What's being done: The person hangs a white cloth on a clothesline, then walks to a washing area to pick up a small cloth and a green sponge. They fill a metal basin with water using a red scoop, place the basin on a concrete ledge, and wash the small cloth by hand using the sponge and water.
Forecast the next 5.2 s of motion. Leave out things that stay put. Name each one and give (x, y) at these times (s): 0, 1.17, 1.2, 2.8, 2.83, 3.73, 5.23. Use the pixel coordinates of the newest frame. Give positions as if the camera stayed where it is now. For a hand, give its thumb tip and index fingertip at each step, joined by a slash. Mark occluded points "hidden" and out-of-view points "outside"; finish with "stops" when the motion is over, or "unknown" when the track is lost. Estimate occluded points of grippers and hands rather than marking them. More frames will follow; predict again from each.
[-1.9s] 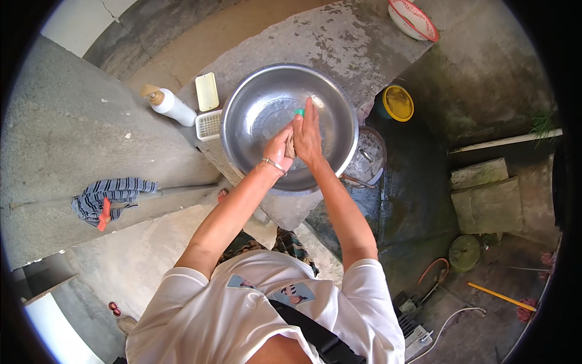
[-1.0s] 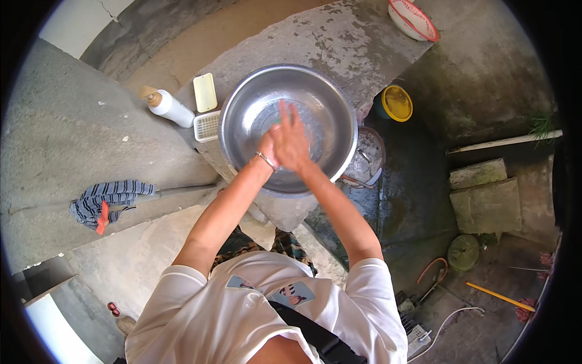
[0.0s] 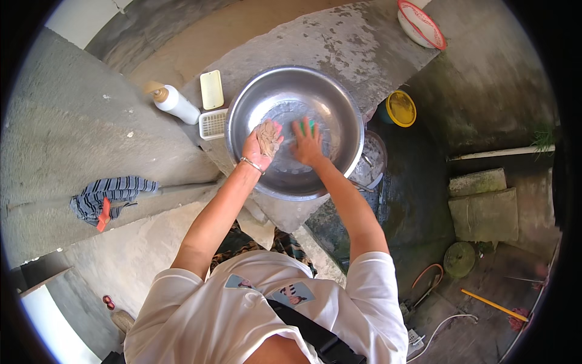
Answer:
small beige cloth: (267, 138) (263, 141) (262, 142) hidden hidden hidden (245, 158)
green rectangular sponge: (307, 128) (301, 152) (296, 150) (218, 126) (218, 125) (226, 118) (226, 118)
left hand: (259, 125)/(271, 119) (255, 128)/(264, 123) (255, 128)/(264, 123) (299, 153)/(308, 153) (299, 154)/(308, 154) (292, 146)/(301, 146) (232, 138)/(224, 129)
right hand: (292, 146)/(294, 124) (292, 148)/(288, 125) (295, 145)/(292, 122) (208, 133)/(200, 133) (208, 133)/(201, 133) (219, 108)/(216, 101) (245, 161)/(242, 150)

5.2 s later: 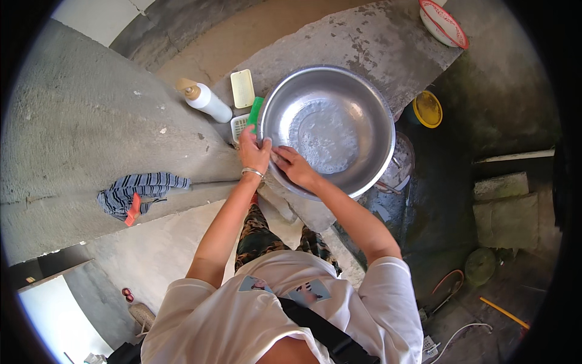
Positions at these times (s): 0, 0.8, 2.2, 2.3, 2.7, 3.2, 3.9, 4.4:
large metal basin: (326, 133) (336, 135) (337, 135) (340, 136) (340, 140) (339, 138) (337, 136) (334, 132)
small beige cloth: (277, 157) (286, 137) (284, 102) (305, 80) (312, 83) (303, 86) (290, 113) (285, 117)
left hand: (264, 136)/(257, 128) (279, 149)/(278, 153) (285, 157)/(276, 137) (289, 159)/(278, 140) (291, 168)/(280, 150) (291, 169)/(280, 154) (289, 170)/(277, 157) (299, 174)/(284, 166)
right hand: (278, 159)/(275, 149) (289, 140)/(288, 134) (285, 110)/(286, 101) (301, 84)/(307, 76) (308, 83)/(312, 78) (299, 89)/(300, 89) (290, 114)/(291, 112) (283, 122)/(283, 115)

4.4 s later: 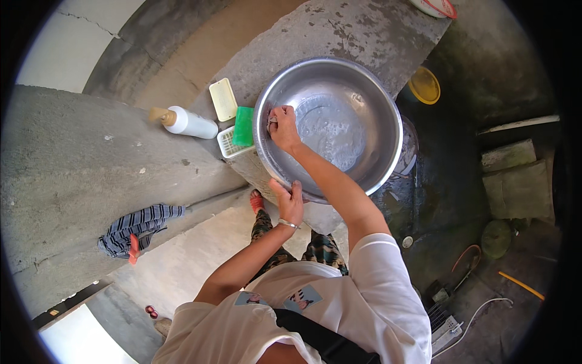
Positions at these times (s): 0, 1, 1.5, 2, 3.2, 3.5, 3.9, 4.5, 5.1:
small beige cloth: (273, 121) (297, 172) (271, 148) (259, 135) (280, 92) (306, 179) (320, 116) (289, 114) (281, 114)
left hand: (296, 181)/(279, 174) (273, 157)/(270, 157) (280, 168)/(270, 165) (288, 179)/(278, 173) (292, 181)/(282, 175) (287, 177)/(278, 173) (282, 176)/(273, 173) (291, 179)/(281, 179) (278, 162)/(270, 156)
right hand: (272, 127)/(270, 119) (296, 176)/(294, 170) (270, 155)/(268, 147) (258, 141)/(258, 142) (281, 93)/(282, 96) (313, 183)/(303, 176) (323, 123)/(321, 113) (290, 132)/(284, 115) (275, 129)/(287, 104)

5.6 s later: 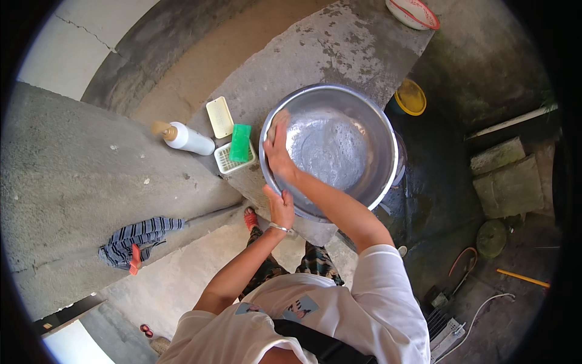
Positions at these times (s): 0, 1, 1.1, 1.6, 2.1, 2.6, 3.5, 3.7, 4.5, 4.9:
small beige cloth: (276, 126) (263, 152) (259, 161) (264, 136) (269, 124) (294, 165) (312, 115) (309, 142) (283, 111) (279, 110)
left hand: (285, 191)/(275, 186) (286, 187)/(272, 177) (278, 182)/(265, 172) (286, 195)/(276, 187) (293, 200)/(281, 197) (270, 162)/(259, 156) (286, 190)/(275, 187) (268, 163)/(258, 157) (284, 194)/(272, 185) (286, 193)/(274, 186)
right hand: (267, 140)/(280, 122) (263, 155)/(264, 155) (260, 164)/(263, 164) (258, 141)/(259, 142) (263, 126)/(263, 129) (306, 184)/(291, 169) (309, 132)/(312, 111) (311, 160)/(306, 137) (268, 123)/(267, 109) (269, 122)/(266, 113)

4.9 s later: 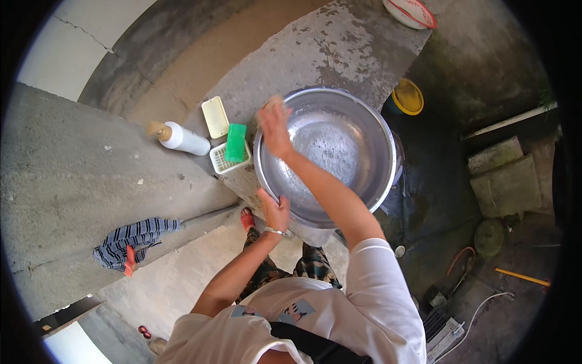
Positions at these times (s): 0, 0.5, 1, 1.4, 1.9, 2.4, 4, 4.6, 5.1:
large metal basin: (325, 157) (329, 152) (329, 151) (330, 152) (327, 153) (329, 150) (324, 148) (330, 143) (333, 146)
small beige cloth: (274, 110) (296, 96) (290, 149) (276, 159) (275, 157) (319, 148) (264, 125) (298, 135) (284, 123)
left hand: (281, 193)/(269, 186) (297, 200)/(283, 194) (275, 163)/(258, 150) (271, 167)/(264, 159) (276, 187)/(267, 180) (279, 175)/(268, 164) (284, 190)/(273, 184) (275, 155)/(264, 144) (287, 185)/(274, 174)
right hand: (264, 122)/(260, 112) (277, 106)/(278, 97) (292, 161)/(292, 140) (276, 162)/(274, 141) (272, 166)/(269, 145) (321, 154)/(310, 143) (257, 132)/(252, 118) (298, 152)/(287, 133) (277, 133)/(283, 109)

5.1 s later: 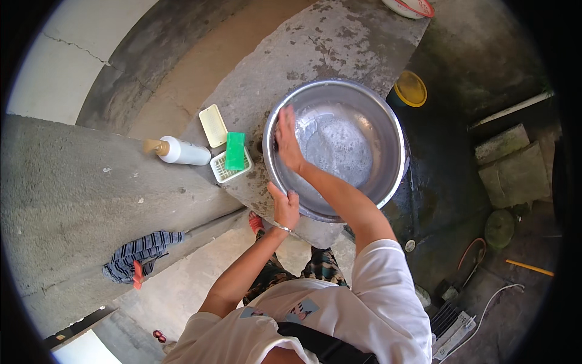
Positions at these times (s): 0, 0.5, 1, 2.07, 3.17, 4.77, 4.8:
large metal basin: (334, 149) (324, 146) (326, 148) (328, 148) (387, 291) outside outside
small beige cloth: (282, 129) (312, 115) (272, 152) (334, 173) hidden outside outside
left hand: (289, 191)/(276, 181) (293, 198)/(273, 186) (289, 188)/(275, 168) (291, 187)/(286, 173) (348, 294)/(352, 290) outside outside
right hand: (276, 139)/(280, 115) (304, 122)/(304, 101) (277, 159)/(271, 136) (329, 190)/(322, 166) (339, 290)/(357, 273) outside outside

